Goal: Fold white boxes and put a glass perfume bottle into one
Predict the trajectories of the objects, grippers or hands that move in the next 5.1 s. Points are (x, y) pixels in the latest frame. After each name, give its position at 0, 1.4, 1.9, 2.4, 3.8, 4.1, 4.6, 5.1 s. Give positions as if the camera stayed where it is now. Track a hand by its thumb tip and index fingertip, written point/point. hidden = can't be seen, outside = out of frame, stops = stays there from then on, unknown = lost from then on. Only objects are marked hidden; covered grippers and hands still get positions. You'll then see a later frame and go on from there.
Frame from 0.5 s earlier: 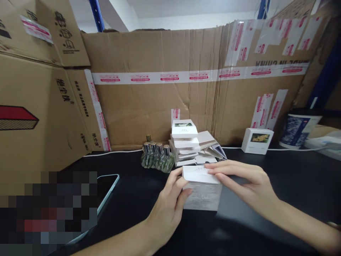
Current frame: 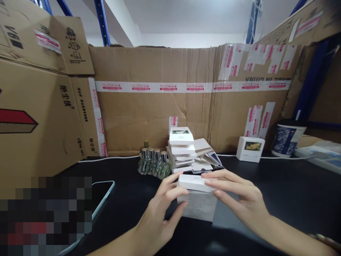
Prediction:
white box with pink flower picture: (197, 197) (203, 201) (248, 159) (258, 152) (255, 154) (261, 156) stops
left hand: (180, 202)/(187, 194) (201, 241)/(210, 217) (195, 237)/(205, 216) (195, 233)/(204, 215) stops
right hand: (214, 189)/(205, 184) (206, 234)/(203, 169) (229, 173)/(260, 149) (246, 150)/(269, 142) (245, 152)/(249, 141) (234, 151)/(236, 141) (218, 166)/(221, 155) (212, 170)/(204, 157)

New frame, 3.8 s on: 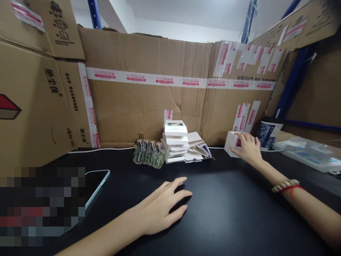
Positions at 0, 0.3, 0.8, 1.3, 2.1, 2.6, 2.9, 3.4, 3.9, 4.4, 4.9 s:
white box with white flower on green picture: (175, 127) (175, 127) (175, 127) (175, 127) (175, 127) (176, 127) (169, 167) (178, 192) (184, 205) (183, 204) (179, 206)
left hand: (184, 208)/(191, 196) (185, 208)/(193, 197) (184, 211)/(192, 198) (185, 209)/(193, 197) (186, 207)/(193, 197) (173, 169)/(176, 177) (149, 156)/(169, 161) (169, 168)/(169, 160) (177, 172)/(175, 172) (176, 172)/(176, 172) (173, 171)/(172, 165)
right hand: (232, 144)/(235, 135) (222, 143)/(224, 134) (208, 156)/(211, 146) (202, 159)/(196, 147) (199, 155)/(194, 142) (182, 131)/(178, 129) (181, 178)/(172, 178) (194, 178)/(194, 155) (185, 173)/(183, 174) (189, 166)/(182, 168) (189, 169)/(181, 168)

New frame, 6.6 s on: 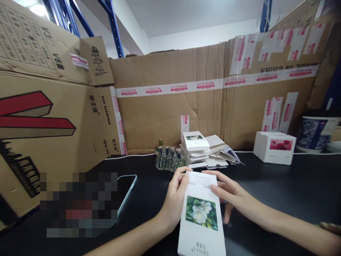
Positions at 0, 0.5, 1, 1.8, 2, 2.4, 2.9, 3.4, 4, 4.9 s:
white box with white flower on green picture: (202, 213) (214, 205) (217, 176) (200, 167) (201, 165) (198, 168) (199, 171) (198, 173) (197, 174) (198, 170)
left hand: (191, 172)/(191, 173) (186, 173)/(190, 168) (205, 193)/(203, 181) (189, 173)/(186, 162) (188, 173)/(186, 161) (188, 172)/(185, 162) (187, 172)/(183, 162) (186, 172)/(182, 173) (188, 184)/(181, 174) (187, 179)/(179, 168)
right hand: (209, 185)/(202, 172) (211, 174)/(206, 175) (214, 180)/(217, 193) (210, 180)/(206, 164) (211, 178)/(208, 162) (210, 179)/(207, 165) (214, 174)/(211, 159) (213, 180)/(214, 179) (214, 186)/(209, 190) (215, 189)/(203, 179)

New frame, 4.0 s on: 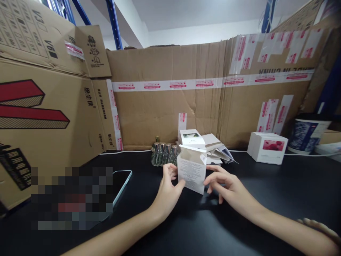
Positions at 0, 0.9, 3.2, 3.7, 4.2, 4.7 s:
left hand: (183, 180)/(176, 171) (182, 175)/(174, 165) (186, 192)/(185, 198) (183, 187)/(181, 193) (178, 183)/(177, 188) (183, 190)/(184, 196)
right hand: (207, 183)/(203, 187) (208, 185)/(197, 176) unknown

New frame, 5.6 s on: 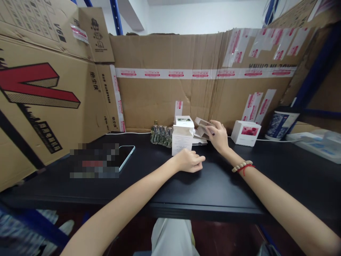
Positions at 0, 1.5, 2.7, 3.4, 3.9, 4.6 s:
plain white cardboard insert: (203, 128) (190, 139) (194, 151) (195, 149) stops
left hand: (199, 161)/(198, 162) (195, 143)/(179, 118) (193, 159)/(197, 129) (193, 158)/(191, 127) stops
right hand: (207, 128)/(206, 128) (197, 143)/(195, 126) (188, 154)/(187, 132) (188, 154)/(188, 135) (186, 156)/(190, 136) (186, 153)/(191, 134)

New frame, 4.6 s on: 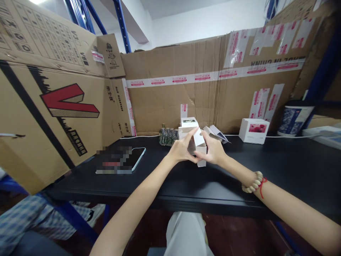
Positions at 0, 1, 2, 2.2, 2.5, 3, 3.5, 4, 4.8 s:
white box with white flower on green picture: (185, 134) (189, 142) (193, 145) (194, 144) (195, 142) (197, 143) (196, 139) (196, 143) (195, 142)
plain white cardboard insert: (200, 146) hidden (216, 131) (214, 130) (214, 130) (208, 131) (202, 130) (196, 129) hidden
left hand: (199, 157)/(197, 128) (188, 135)/(180, 125) (196, 145)/(194, 133) (196, 147)/(195, 134) (198, 148)/(195, 138) (201, 150)/(198, 138) (197, 146)/(193, 132) (190, 138)/(191, 131) (189, 137)/(189, 136)

